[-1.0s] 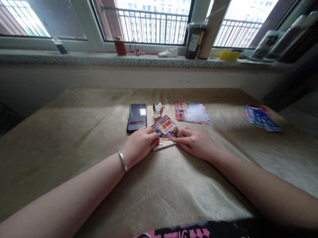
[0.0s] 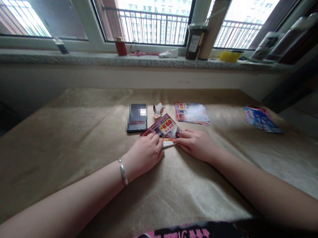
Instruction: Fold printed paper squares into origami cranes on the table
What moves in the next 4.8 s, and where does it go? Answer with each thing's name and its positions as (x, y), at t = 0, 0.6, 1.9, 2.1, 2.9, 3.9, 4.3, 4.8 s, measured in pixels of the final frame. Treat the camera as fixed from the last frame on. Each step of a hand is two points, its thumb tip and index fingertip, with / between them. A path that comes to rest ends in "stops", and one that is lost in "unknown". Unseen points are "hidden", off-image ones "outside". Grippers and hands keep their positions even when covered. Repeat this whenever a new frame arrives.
left hand: (164, 151)/(164, 144) (167, 155)/(168, 143) (169, 159)/(170, 142) (170, 160)/(169, 143) (168, 161)/(171, 147) stops
right hand: (178, 144)/(174, 143) (178, 144)/(175, 144) (182, 143)/(177, 143) (178, 146)/(173, 146) (178, 146)/(173, 147) (180, 146)/(174, 147) (182, 145)/(179, 147) (187, 143)/(183, 146)

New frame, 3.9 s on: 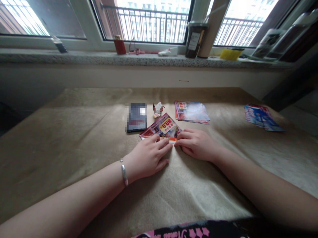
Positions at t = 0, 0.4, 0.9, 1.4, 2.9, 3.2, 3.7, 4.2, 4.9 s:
right hand: (181, 145)/(175, 146) (184, 144)/(180, 146) (188, 142)/(184, 145) (193, 140)/(190, 143) (186, 144)/(180, 146) (180, 146)/(175, 147) stops

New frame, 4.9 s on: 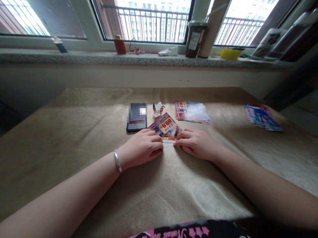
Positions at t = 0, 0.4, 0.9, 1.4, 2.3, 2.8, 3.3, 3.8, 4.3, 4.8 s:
folded printed paper square: (164, 131) (165, 132) (165, 132) (166, 133) (165, 132) (166, 134) (166, 133) (167, 130) (177, 139) (175, 142)
left hand: (162, 150)/(163, 151) (160, 151)/(160, 153) (157, 153)/(157, 155) (155, 155)/(155, 157) (156, 153)/(158, 155) (156, 152)/(154, 156) (156, 150)/(155, 150) (160, 148)/(167, 145) (162, 147)/(168, 149) (158, 144)/(163, 145)
right hand: (181, 145)/(175, 147) (181, 145)/(175, 147) (182, 145)/(175, 147) (182, 146)/(176, 147) (181, 145)/(174, 147) (192, 140)/(189, 145) (195, 137)/(192, 143) (192, 134)/(184, 134) (187, 137)/(179, 131) (187, 137)/(181, 136)

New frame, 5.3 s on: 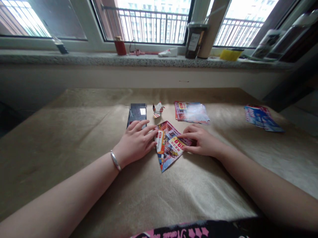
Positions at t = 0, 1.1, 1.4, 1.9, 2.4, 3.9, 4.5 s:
folded printed paper square: (169, 143) (170, 142) (172, 140) (172, 138) (176, 135) (179, 135) (175, 133)
left hand: (157, 143)/(160, 133) (159, 149)/(166, 143) (160, 152)/(168, 141) (162, 151)/(165, 147) (161, 150)/(168, 143) (162, 155)/(171, 145) (162, 154)/(173, 146)
right hand: (182, 148)/(176, 138) (184, 150)/(180, 152) (186, 149)/(184, 152) (183, 139)/(184, 142) (184, 133)/(187, 136) (185, 130)/(188, 131) (173, 141)/(172, 141)

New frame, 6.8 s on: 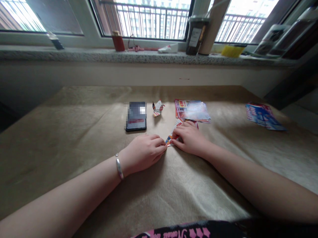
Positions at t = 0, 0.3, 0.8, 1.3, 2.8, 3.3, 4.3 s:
right hand: (171, 141)/(175, 140) (171, 142)/(176, 141) (172, 143)/(177, 141) (170, 142)/(176, 140) (172, 142)/(175, 139) (175, 145)/(171, 149) (179, 144)/(175, 148)

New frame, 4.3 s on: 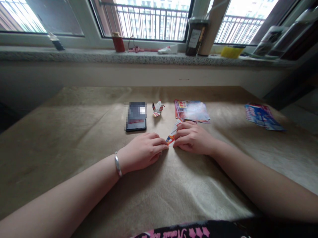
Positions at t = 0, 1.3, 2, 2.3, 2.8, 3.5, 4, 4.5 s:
right hand: (178, 144)/(174, 147) (172, 144)/(169, 146) (174, 144)/(171, 145) (173, 144)/(168, 145) (173, 143)/(169, 144) (179, 142)/(176, 145) (180, 141)/(178, 145) (176, 142)/(173, 144)

